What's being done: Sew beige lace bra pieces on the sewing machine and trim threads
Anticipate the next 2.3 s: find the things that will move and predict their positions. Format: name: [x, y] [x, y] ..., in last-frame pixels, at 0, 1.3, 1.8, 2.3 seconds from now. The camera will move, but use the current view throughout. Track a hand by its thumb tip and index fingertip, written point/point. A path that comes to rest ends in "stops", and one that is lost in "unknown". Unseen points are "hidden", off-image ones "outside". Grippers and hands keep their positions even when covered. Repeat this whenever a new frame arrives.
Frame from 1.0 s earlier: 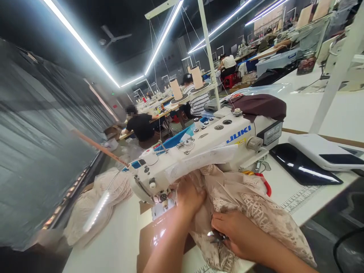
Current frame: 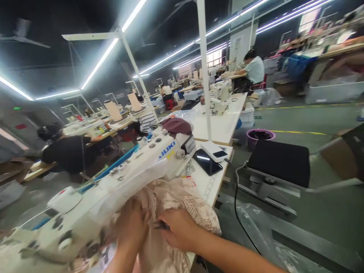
metal thread snips: [162, 225] [185, 201] [161, 232] hidden
pile of beige lace pieces: [173, 212] [167, 219] [169, 213] [169, 213]
right hand: [161, 231]/[160, 226] [168, 207]/[166, 213] [136, 260]/[131, 255] unknown

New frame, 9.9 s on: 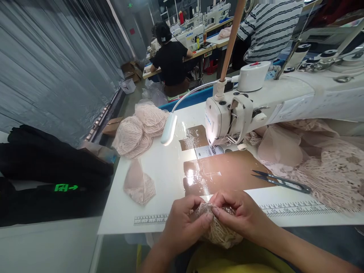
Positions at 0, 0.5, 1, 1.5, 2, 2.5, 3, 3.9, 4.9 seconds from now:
beige bra pad with sheer mesh: [139, 184] [139, 184] [139, 184] [139, 184] [139, 184] [139, 184] [139, 184] [139, 184] [189, 207]
beige lace bra cup: [219, 225] [224, 226] [227, 218] [180, 163] [207, 173] [204, 166] [200, 161] [184, 173] [176, 176]
left hand: [211, 215]/[209, 213] [216, 209]/[210, 211] [222, 199]/[213, 204] [202, 158]/[202, 166] [218, 164]/[223, 167] [215, 157]/[217, 156] [213, 154]/[215, 155] [181, 164]/[178, 155] [180, 227]/[185, 222]
right hand: [211, 208]/[218, 217] [212, 202]/[218, 211] [217, 193]/[223, 202] [236, 163]/[233, 168] [224, 165]/[219, 168] [229, 161]/[217, 162] [232, 165]/[216, 160] [223, 161]/[214, 157] [190, 213]/[174, 188]

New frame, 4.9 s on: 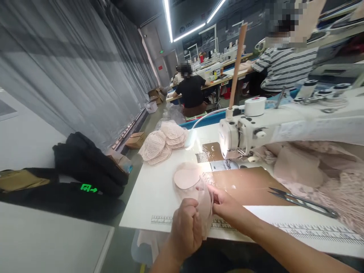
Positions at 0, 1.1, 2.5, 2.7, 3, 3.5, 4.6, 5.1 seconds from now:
beige bra pad with sheer mesh: [204, 209] [217, 203] hidden hidden hidden hidden hidden hidden
beige lace bra cup: [189, 180] [189, 180] [189, 180] [189, 180] [189, 180] [174, 184] [179, 175] [179, 175]
beige lace bra cup: hidden hidden hidden hidden hidden [213, 222] [245, 215] [236, 202]
left hand: [196, 216]/[200, 214] [201, 210]/[205, 212] unknown

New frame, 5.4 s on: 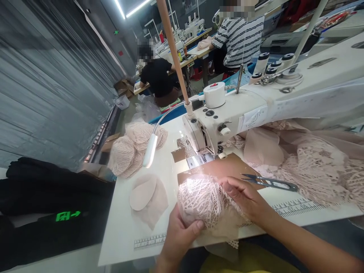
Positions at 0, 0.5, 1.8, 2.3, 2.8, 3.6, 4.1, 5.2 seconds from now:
beige lace bra cup: [206, 205] [208, 206] [215, 233] [217, 233] [190, 201] [190, 176] [191, 175] [189, 168]
left hand: [205, 221]/[197, 192] [182, 203]/[199, 193] [204, 216]/[206, 214] [205, 210]/[208, 215] [165, 185]/[166, 193] [217, 184]/[214, 185] [205, 171]/[210, 165] [198, 168]/[200, 158]
right hand: [221, 183]/[222, 190] [216, 193]/[221, 199] [205, 207]/[215, 216] [206, 206]/[211, 213] unknown

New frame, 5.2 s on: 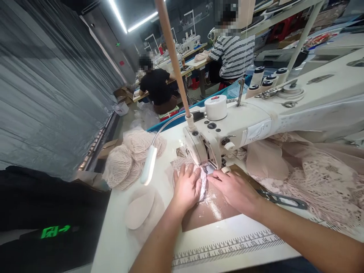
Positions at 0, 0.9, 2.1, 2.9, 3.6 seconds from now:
beige lace bra cup: [189, 180] [215, 214] [192, 196] stops
left hand: [198, 180]/[200, 170] [211, 199]/[211, 184] [207, 197]/[208, 202] [210, 207]/[217, 200] [211, 205]/[219, 199]
right hand: [225, 183]/[209, 180] [221, 185]/[211, 181] [225, 184]/[217, 188] [238, 209]/[220, 205] [231, 200]/[223, 203]

